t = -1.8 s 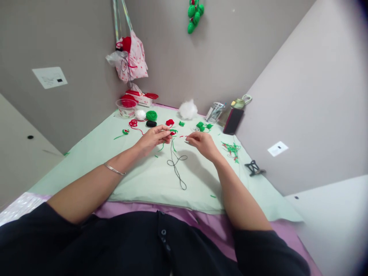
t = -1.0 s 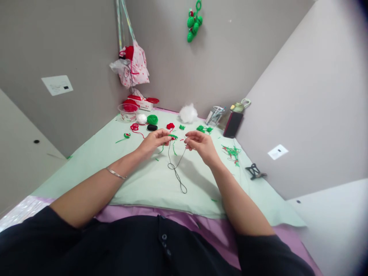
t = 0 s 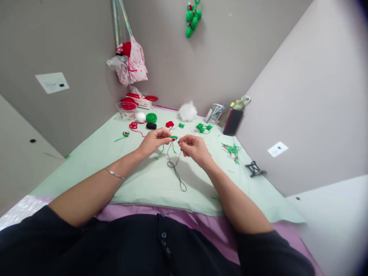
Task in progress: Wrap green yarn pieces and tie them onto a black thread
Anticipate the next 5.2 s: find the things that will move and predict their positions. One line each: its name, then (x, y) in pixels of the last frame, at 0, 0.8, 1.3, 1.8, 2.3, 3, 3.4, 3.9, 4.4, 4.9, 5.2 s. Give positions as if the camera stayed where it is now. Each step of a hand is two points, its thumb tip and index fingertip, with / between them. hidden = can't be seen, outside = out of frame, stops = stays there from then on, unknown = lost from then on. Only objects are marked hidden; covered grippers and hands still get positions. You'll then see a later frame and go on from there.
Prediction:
small green and red crochet piece: (174, 138) (176, 139) (180, 144) (177, 142) (177, 143) (177, 145) (177, 144) (179, 142) (175, 141) (177, 142) (174, 140)
black thread with needle: (175, 167) (175, 166) (176, 167) (201, 144) (178, 151) (210, 143) (182, 153) (179, 156) (182, 152) stops
left hand: (174, 139)/(171, 138) (176, 141)/(175, 139) (178, 145)/(178, 144) (176, 142)/(175, 142) (176, 143)/(175, 143) (175, 145)/(175, 144) (177, 142)/(175, 143) (175, 142)/(177, 141) (174, 142)/(171, 144) (177, 145)/(175, 147) (176, 144)/(170, 145)
right hand: (181, 145)/(179, 144) (179, 139)/(180, 141) (193, 130)/(193, 134) (219, 124)/(218, 122) (183, 141)/(182, 141) (218, 135)/(215, 132) (181, 143)/(181, 149) (181, 142)/(182, 147) (189, 136)/(184, 131) (180, 140)/(179, 145) (189, 137)/(184, 128)

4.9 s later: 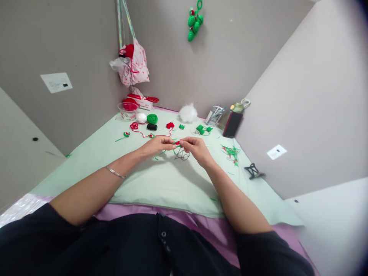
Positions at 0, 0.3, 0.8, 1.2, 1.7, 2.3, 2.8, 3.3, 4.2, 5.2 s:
small green and red crochet piece: (177, 143) (175, 141) (175, 143) (175, 144) (176, 144) (177, 142) (173, 142) (167, 135) (172, 137) (176, 144)
black thread with needle: (182, 155) (183, 152) (183, 152) (184, 153) (184, 155) (184, 155) (177, 155) (235, 134) (184, 162) (181, 177)
left hand: (178, 146)/(175, 147) (176, 145)/(170, 145) (176, 146)/(172, 147) (176, 147)/(171, 148) (176, 147)/(176, 147) (176, 144)/(173, 146) (179, 146)/(170, 149) (169, 138)/(164, 139) (173, 140)/(168, 141) (177, 144)/(177, 144)
right hand: (180, 141)/(180, 146) (189, 139)/(185, 130) (185, 139)/(181, 141) (185, 140)/(181, 142) (183, 142)/(181, 143) (181, 142)/(181, 142) (177, 145)/(174, 147) (293, 122)/(266, 119) (199, 173)/(198, 174) (179, 147)/(180, 147)

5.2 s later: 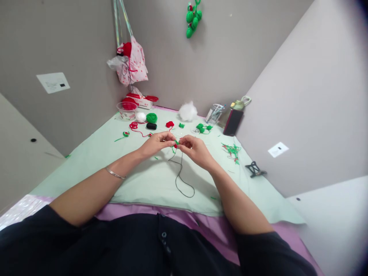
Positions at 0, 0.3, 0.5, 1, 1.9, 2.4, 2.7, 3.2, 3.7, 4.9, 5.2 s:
small green and red crochet piece: (176, 143) (175, 141) (176, 141) (174, 137) (176, 141) (176, 143) (176, 141) (174, 142) (165, 138) (170, 139) (171, 140)
black thread with needle: (181, 176) (181, 176) (181, 176) (180, 175) (180, 175) (180, 175) (179, 174) (179, 174) (215, 133) (199, 142) (184, 151)
left hand: (177, 143)/(176, 143) (175, 140)/(173, 139) (178, 143)/(177, 140) (175, 138)/(173, 136) (177, 143)/(176, 141) (174, 142)/(177, 139) (175, 137)/(175, 139) (177, 143)/(175, 146) (167, 136)/(163, 137) (171, 139)/(167, 139) (173, 140)/(170, 139)
right hand: (179, 146)/(180, 146) (178, 143)/(179, 144) (180, 142)/(179, 143) (181, 141)/(180, 143) (178, 142)/(179, 144) (179, 141)/(178, 141) (181, 141)/(180, 139) (177, 144)/(175, 145) (272, 115)/(260, 122) (209, 123)/(209, 117) (189, 135)/(186, 137)

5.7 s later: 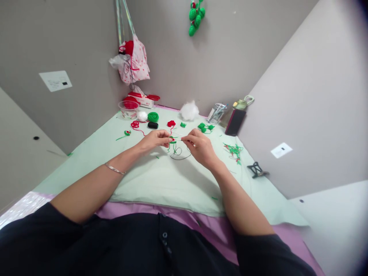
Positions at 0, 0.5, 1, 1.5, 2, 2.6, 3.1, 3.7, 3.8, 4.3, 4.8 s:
black thread with needle: (181, 152) (180, 152) (182, 154) (182, 154) (178, 157) (201, 134) (187, 153) (193, 149) (200, 155) (211, 172) (180, 177)
right hand: (186, 140)/(181, 141) (185, 141)/(181, 144) (185, 141)/(182, 141) (183, 143)/(181, 143) (182, 143)/(178, 143) (244, 115)/(239, 117) (192, 134)/(190, 134) (215, 134)/(213, 135) (227, 137)/(223, 137) (240, 164)/(233, 164) (197, 145)/(194, 145)

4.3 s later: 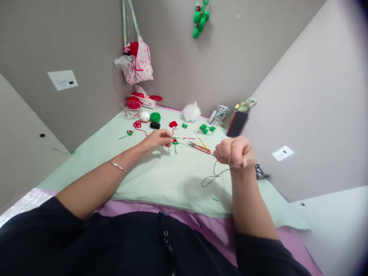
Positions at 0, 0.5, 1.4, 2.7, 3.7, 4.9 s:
small green and red crochet piece: (175, 141) (175, 138) (175, 138) (176, 141) (176, 142) (144, 135)
black thread with needle: (213, 172) (181, 177) stops
orange thread snips: (200, 147) (196, 145) (184, 141) (183, 142) (184, 143) (215, 150)
left hand: (174, 141)/(171, 139) (174, 138)/(172, 136) (176, 137)/(171, 137) (177, 141)/(173, 140) (176, 141)/(173, 140) (150, 126)/(151, 124)
right hand: (242, 165)/(235, 165) (198, 146)/(195, 146) (181, 144)/(181, 141) (180, 144)/(181, 144) (180, 145)/(181, 144) (176, 155)/(173, 156)

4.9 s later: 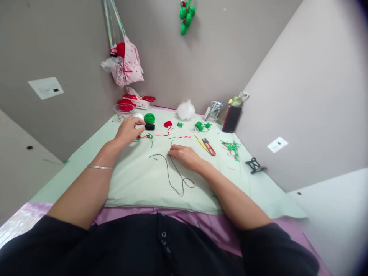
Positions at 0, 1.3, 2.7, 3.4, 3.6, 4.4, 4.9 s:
small green and red crochet piece: (149, 137) (166, 135) (169, 139) (172, 138) stops
left hand: (144, 129)/(145, 126) (167, 136)/(167, 131) (171, 138)/(171, 136) (172, 139)/(173, 137) stops
right hand: (172, 155)/(169, 157) (187, 133)/(186, 134) (181, 140)/(178, 142) (179, 140)/(176, 139) (178, 141)/(175, 139) stops

